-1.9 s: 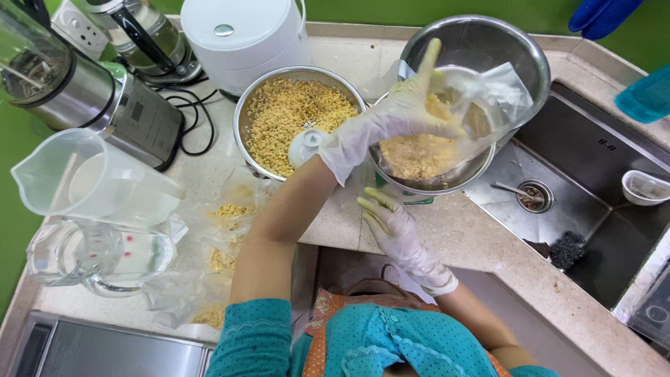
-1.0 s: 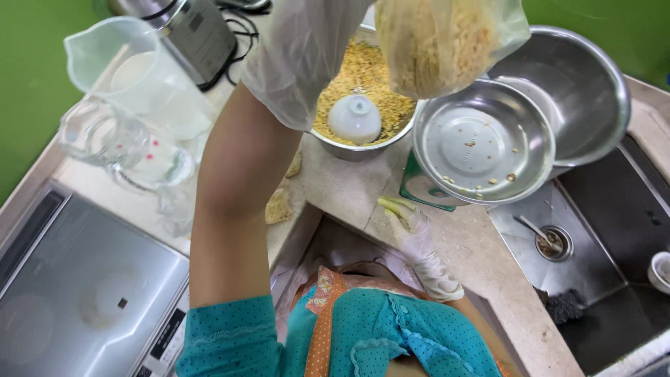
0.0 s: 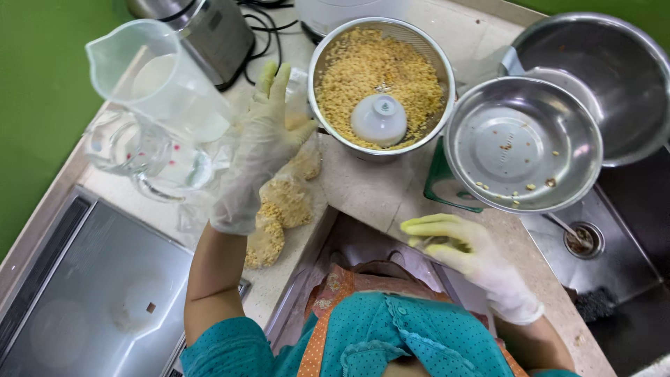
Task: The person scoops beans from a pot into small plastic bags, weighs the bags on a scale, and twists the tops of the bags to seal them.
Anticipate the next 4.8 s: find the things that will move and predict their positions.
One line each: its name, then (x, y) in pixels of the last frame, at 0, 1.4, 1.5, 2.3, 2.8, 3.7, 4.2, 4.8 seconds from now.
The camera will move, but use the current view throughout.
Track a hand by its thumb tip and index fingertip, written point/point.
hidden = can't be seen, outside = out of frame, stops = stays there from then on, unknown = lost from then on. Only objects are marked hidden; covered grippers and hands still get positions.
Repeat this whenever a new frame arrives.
clear plastic bag with handles: (510, 61) outside outside (577, 146) (564, 110) (569, 129) (569, 160) (582, 133)
left hand: (311, 124)/(282, 70) (506, 92)/(499, 59) (556, 93)/(542, 44) (564, 161)/(572, 105) (509, 116)/(517, 108) (484, 112)/(488, 93) (520, 145)/(543, 108) (514, 134)/(536, 125)
right hand: (435, 249)/(418, 229) outside outside (600, 149)/(591, 143) (576, 166)/(595, 146) outside (614, 139)/(615, 105) (594, 166)/(591, 146)

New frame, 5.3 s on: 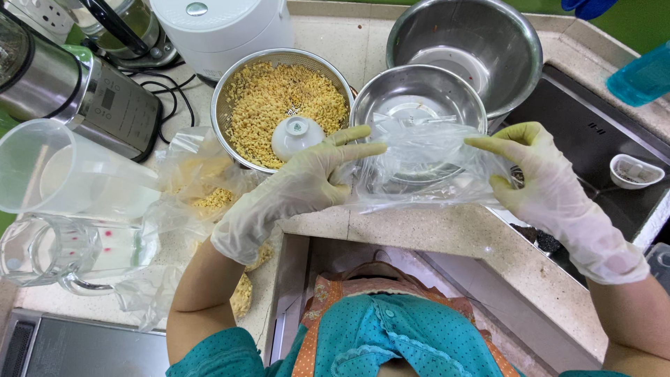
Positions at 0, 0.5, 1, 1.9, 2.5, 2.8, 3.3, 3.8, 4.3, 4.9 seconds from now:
clear plastic bag with handles: (424, 162) (417, 154) (421, 143) (431, 121) (432, 142) (429, 141) (423, 137) stops
perforated steel colander: (283, 111) (283, 111) (283, 111) (283, 111) (283, 111) (283, 111) (283, 111) (275, 113) (252, 119) (613, 188)
small white bowl: (297, 138) (297, 138) (297, 138) (297, 138) (297, 138) (297, 138) (297, 138) (279, 137) (265, 145) (589, 203)
left hand: (344, 194)/(378, 147) (352, 173)/(378, 129) (356, 168)/(379, 118) (387, 138)/(407, 103) (384, 155)/(399, 101) (376, 139)/(396, 83) (253, 148)/(192, 144) (269, 165)/(276, 165) (250, 207)/(248, 192) (525, 274)/(518, 245)
right hand: (494, 176)/(467, 141) (481, 164)/(458, 130) (499, 147)/(484, 105) (470, 80)/(462, 66) (474, 133)/(477, 126) (472, 121)/(495, 88) (365, 190)/(350, 154) (261, 179)/(263, 125) (249, 161)/(244, 123) outside

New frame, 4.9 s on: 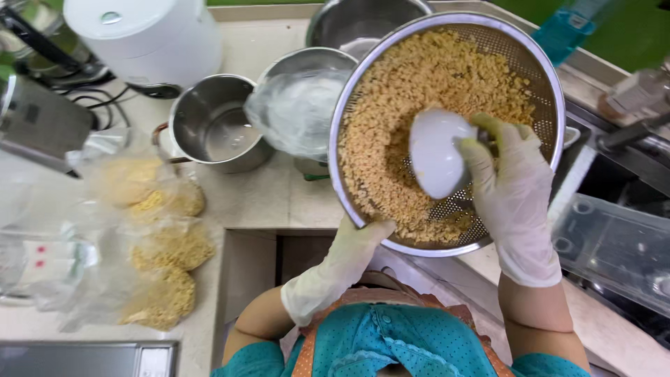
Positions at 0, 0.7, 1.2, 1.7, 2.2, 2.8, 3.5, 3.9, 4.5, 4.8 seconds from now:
perforated steel colander: (446, 134) (477, 149) (471, 147) (463, 140) (459, 155) (421, 161) (412, 181) (416, 172) (448, 143) (464, 145)
small white bowl: (442, 153) (502, 165) (432, 145) (465, 156) (440, 165) (467, 138) (320, 104) (308, 101) (445, 144) (462, 125)
left hand: (387, 223)/(385, 199) (443, 204)/(431, 180) (424, 195)/(422, 170) (428, 179)/(415, 150) (438, 193)/(417, 170) (389, 200)/(394, 202) (381, 203)/(387, 202) (385, 198)/(393, 199) (404, 186)/(410, 186) (411, 186)/(413, 177)
right hand: (454, 143)/(476, 115) (524, 158)/(538, 158) (439, 168)/(443, 134) (464, 169)/(484, 139) (463, 162)/(454, 159) (495, 136)/(475, 117) (331, 93)/(333, 78) (315, 129)/(304, 79) (434, 163)/(454, 127) (451, 150)/(472, 114)

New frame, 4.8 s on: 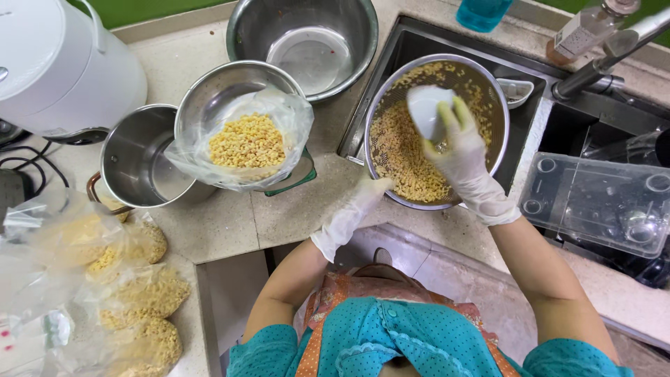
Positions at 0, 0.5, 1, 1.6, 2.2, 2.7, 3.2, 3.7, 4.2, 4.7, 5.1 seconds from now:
clear plastic bag with handles: (246, 141) (246, 141) (246, 141) (246, 141) (246, 141) (250, 150) (241, 142) (225, 149) (254, 136) stops
perforated steel colander: (437, 132) (431, 114) (444, 129) (404, 165) (361, 214) (330, 239) (330, 239) (330, 239) (373, 201) (408, 178) (385, 190)
small white bowl: (431, 111) (449, 114) (420, 130) (427, 135) (353, 68) (227, 91) (223, 113) (255, 79) (369, 186) (381, 184) (419, 160)
left hand: (391, 181)/(390, 170) (390, 162)/(377, 130) (427, 165)/(401, 146) (373, 204)/(378, 201) (319, 228)/(293, 214) (178, 151)/(183, 138) (140, 87)/(141, 79) (150, 149)/(116, 110) (334, 238)/(333, 234) (365, 227)/(366, 225) (348, 231)/(344, 224)
right hand: (425, 142)/(441, 104) (453, 140)/(450, 105) (439, 134)/(438, 123) (462, 133)/(443, 126) (399, 71)/(367, 49) (254, 68)/(248, 66) (247, 133)/(224, 88) (290, 70)/(284, 31) (376, 207)/(378, 169) (396, 203)/(396, 169) (447, 172)/(445, 148)

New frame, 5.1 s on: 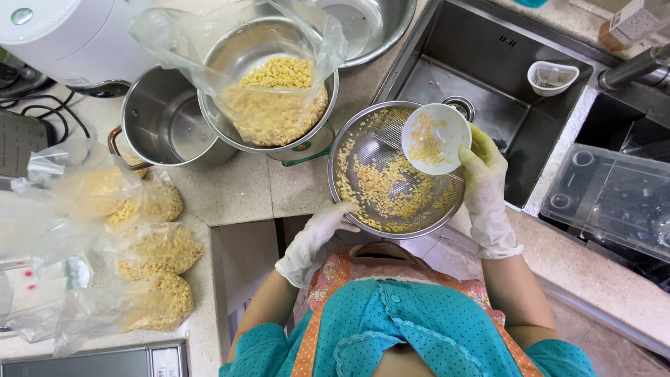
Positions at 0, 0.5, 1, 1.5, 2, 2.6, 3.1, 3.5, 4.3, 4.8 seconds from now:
small white bowl: (435, 138) (394, 171) (399, 149) (394, 158) (396, 156) (404, 173) (410, 157) (395, 170) (375, 160) (394, 165)
left hand: (356, 205)/(354, 200) (379, 143)/(399, 137) (377, 135)/(396, 134) (391, 146)/(394, 138) (404, 168)/(388, 132) (388, 150)/(400, 143) (415, 196)/(380, 154) (370, 153)/(381, 151) (365, 168)/(365, 157) (387, 198)/(394, 181)
right hand: (462, 153)/(464, 129) (422, 170)/(417, 145) (395, 152)/(403, 137) (398, 180)/(392, 165) (421, 166)/(408, 157) (432, 172)/(419, 166) (443, 165)/(429, 159) (435, 164)/(423, 157) (403, 176)/(411, 150) (413, 164)/(408, 142)

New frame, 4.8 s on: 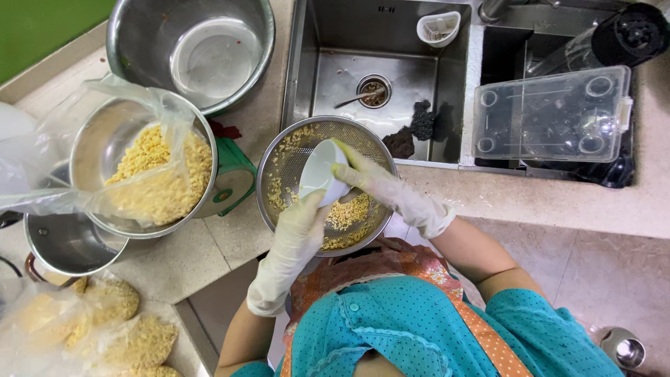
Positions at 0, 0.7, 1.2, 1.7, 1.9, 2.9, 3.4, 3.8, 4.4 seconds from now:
perforated steel colander: (328, 185) (341, 190) (371, 143) (377, 142) (382, 140) (363, 127) (347, 131) (346, 126) (391, 110)
left hand: (331, 207)/(330, 190) (323, 243)/(324, 231) (346, 208)/(343, 193) (344, 204)/(346, 200) (345, 203)/(344, 197) (325, 195)/(329, 188) (316, 191)/(320, 182) (318, 186)/(318, 171) (332, 162)/(332, 148)
right hand: (341, 167)/(332, 144) (396, 131)/(400, 122) (362, 82)/(359, 94) (340, 103)/(352, 104) (324, 170)/(328, 160) (362, 133)/(345, 124) (372, 121)/(365, 107) (372, 133)/(373, 126) (330, 125)/(331, 116)

